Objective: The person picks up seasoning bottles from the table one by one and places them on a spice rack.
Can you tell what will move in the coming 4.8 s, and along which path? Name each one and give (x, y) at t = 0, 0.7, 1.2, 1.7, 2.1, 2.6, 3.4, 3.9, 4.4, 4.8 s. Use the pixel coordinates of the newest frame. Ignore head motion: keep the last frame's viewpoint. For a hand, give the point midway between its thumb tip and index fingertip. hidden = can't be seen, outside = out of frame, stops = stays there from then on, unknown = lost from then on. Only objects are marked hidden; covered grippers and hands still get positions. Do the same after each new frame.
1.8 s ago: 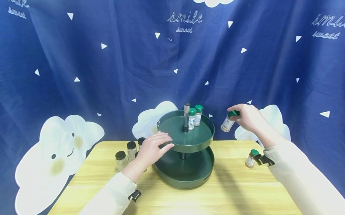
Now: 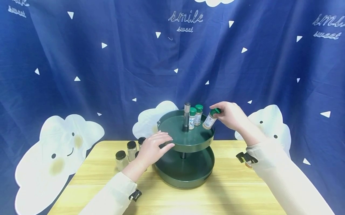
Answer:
green-capped bottle of beige seasoning: (211, 119) (205, 124) (202, 125) stops
right hand: (212, 112) (205, 116) (201, 118) (199, 119) (198, 118) (196, 118) (197, 117) (197, 117) (199, 117) (201, 118)

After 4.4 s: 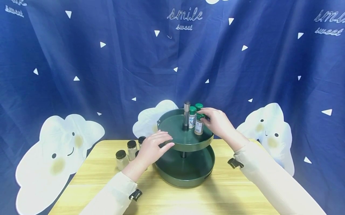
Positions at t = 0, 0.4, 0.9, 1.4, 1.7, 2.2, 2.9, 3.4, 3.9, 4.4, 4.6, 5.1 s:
right hand: (199, 116) (200, 117) (203, 119) (206, 121) (209, 123) (213, 126) (220, 132) (224, 134) (229, 137) (235, 140) (236, 141) (240, 142)

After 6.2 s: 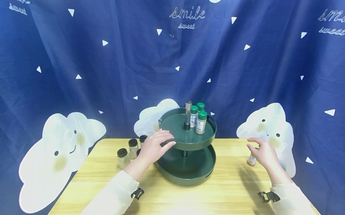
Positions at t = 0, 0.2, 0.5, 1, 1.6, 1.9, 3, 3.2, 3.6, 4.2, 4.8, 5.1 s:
right hand: (248, 143) (249, 144) (250, 144) (251, 146) (252, 148) (252, 149) (253, 151) (253, 151) (253, 151) (253, 151) (251, 153) (250, 153)

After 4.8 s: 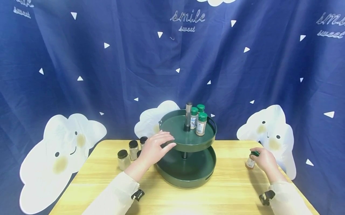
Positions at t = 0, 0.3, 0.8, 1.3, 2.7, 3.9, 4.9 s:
green-capped bottle of red seasoning: (252, 160) (251, 161) (249, 160) (249, 157) (245, 141) (238, 127) (230, 118)
right hand: (251, 154) (251, 154) (249, 153) (249, 150) (244, 134) (239, 119) (232, 110)

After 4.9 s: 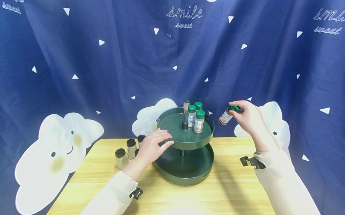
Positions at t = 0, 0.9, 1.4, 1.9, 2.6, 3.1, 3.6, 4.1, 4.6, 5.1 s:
green-capped bottle of red seasoning: (228, 115) (216, 113) (210, 116) (208, 119) stops
right hand: (230, 107) (218, 105) (210, 109) (208, 112) (206, 112) (205, 111) (206, 111) (206, 111) (207, 110) (209, 111)

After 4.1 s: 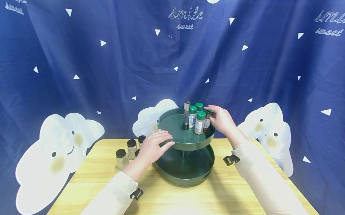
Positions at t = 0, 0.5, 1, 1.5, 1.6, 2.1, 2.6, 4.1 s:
right hand: (207, 112) (207, 111) (210, 112) (212, 114) (213, 115) (212, 123) (213, 129) (209, 151)

